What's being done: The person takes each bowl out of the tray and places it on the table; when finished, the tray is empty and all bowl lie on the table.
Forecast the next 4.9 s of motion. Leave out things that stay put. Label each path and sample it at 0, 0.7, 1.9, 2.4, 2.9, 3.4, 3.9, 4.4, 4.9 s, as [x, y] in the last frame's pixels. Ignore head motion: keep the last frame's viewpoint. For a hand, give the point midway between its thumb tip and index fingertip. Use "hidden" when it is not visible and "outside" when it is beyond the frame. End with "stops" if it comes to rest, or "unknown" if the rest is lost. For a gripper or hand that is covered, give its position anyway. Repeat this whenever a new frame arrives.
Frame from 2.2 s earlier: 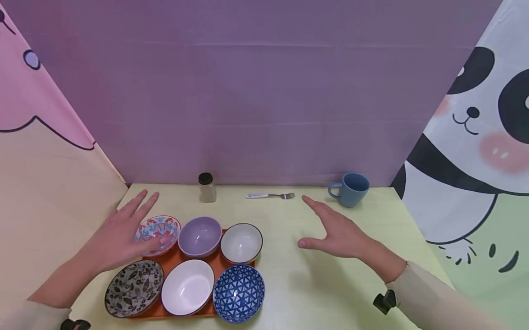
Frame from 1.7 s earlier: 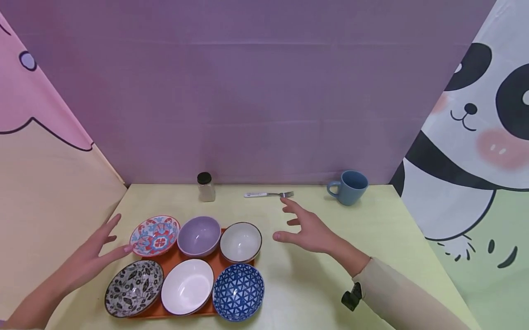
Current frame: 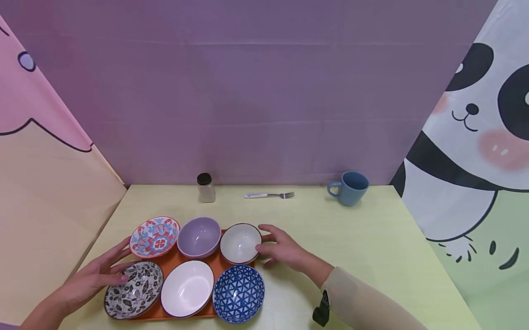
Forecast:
small off-white bowl with dark rim: [241, 244] [241, 243] [250, 235] [269, 226] [288, 227] [291, 231] stops
purple bowl: [199, 237] [199, 237] [205, 238] [215, 238] [224, 238] [229, 238] stops
red and blue floral bowl: [155, 238] [155, 238] [161, 238] [170, 239] [180, 238] [185, 238] stops
left hand: [126, 253] [123, 252] [129, 249] [135, 249] [145, 248] [150, 249] [141, 240] stops
right hand: [249, 234] [248, 234] [259, 226] [278, 219] [294, 222] [297, 226] [299, 228] [295, 223] [266, 222]

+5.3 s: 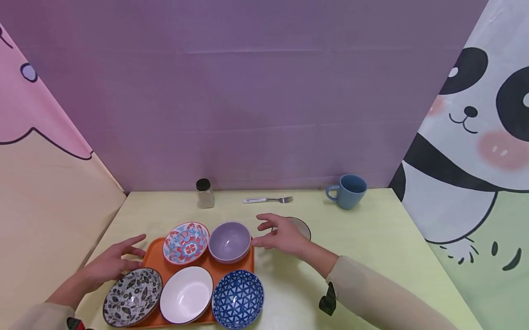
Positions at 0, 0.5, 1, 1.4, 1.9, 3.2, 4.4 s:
purple bowl: [230, 242] [230, 242] [230, 242] [229, 242] [229, 242] [232, 236] [297, 221]
right hand: [247, 227] [239, 234] [236, 237] [236, 237] [236, 237] [242, 226] [308, 214]

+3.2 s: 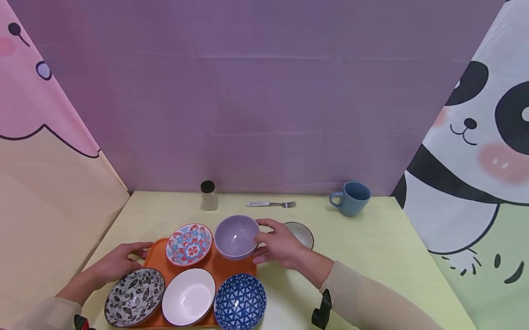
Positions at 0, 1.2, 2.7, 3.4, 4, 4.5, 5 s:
purple bowl: [237, 237] [303, 224] [339, 241] stops
right hand: [246, 228] [312, 219] [346, 239] [347, 241] [348, 229] [302, 219] [244, 225]

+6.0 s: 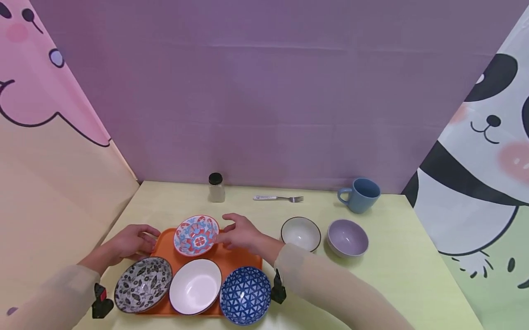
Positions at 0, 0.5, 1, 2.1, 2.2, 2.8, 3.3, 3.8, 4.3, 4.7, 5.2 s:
red and blue floral bowl: [196, 236] [196, 236] [196, 236] [199, 236] [201, 235] [210, 228] [227, 220] [254, 212] [301, 219] [333, 222] [374, 224]
right hand: [212, 225] [209, 229] [207, 232] [211, 226] [213, 225] [223, 217] [240, 210] [267, 205] [310, 212] [341, 216] [381, 221]

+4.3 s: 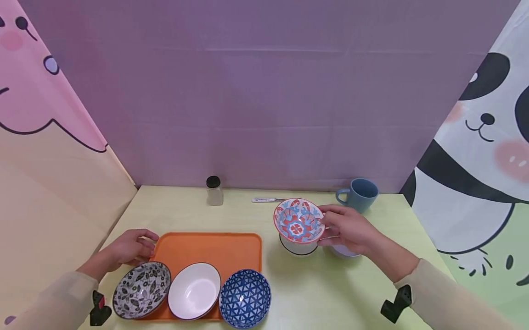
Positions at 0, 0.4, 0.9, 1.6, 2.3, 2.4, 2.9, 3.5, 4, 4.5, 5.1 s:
red and blue floral bowl: [299, 221] [331, 224] [373, 225] [399, 241] [394, 246] stops
right hand: [308, 213] [339, 217] [379, 221] [403, 243] [398, 250] [399, 250] [400, 250] [398, 248] [407, 239] [377, 225] [321, 228]

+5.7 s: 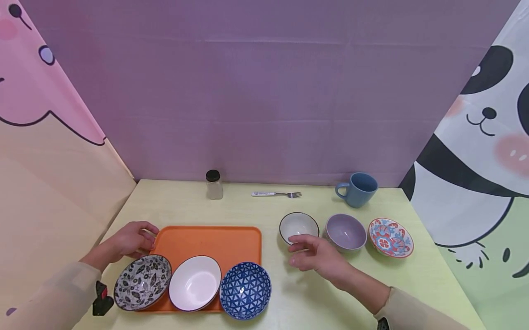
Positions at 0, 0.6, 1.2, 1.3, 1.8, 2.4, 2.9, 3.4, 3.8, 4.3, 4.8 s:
blue geometric-patterned bowl: [246, 291] [246, 291] [246, 291] [246, 291] [245, 291] [245, 291] [252, 281] [275, 278] [292, 283] [299, 285] [300, 287]
right hand: [281, 248] [257, 267] [252, 274] [252, 272] [252, 272] [252, 272] [260, 262] [281, 260] [297, 266] [304, 268] [306, 272]

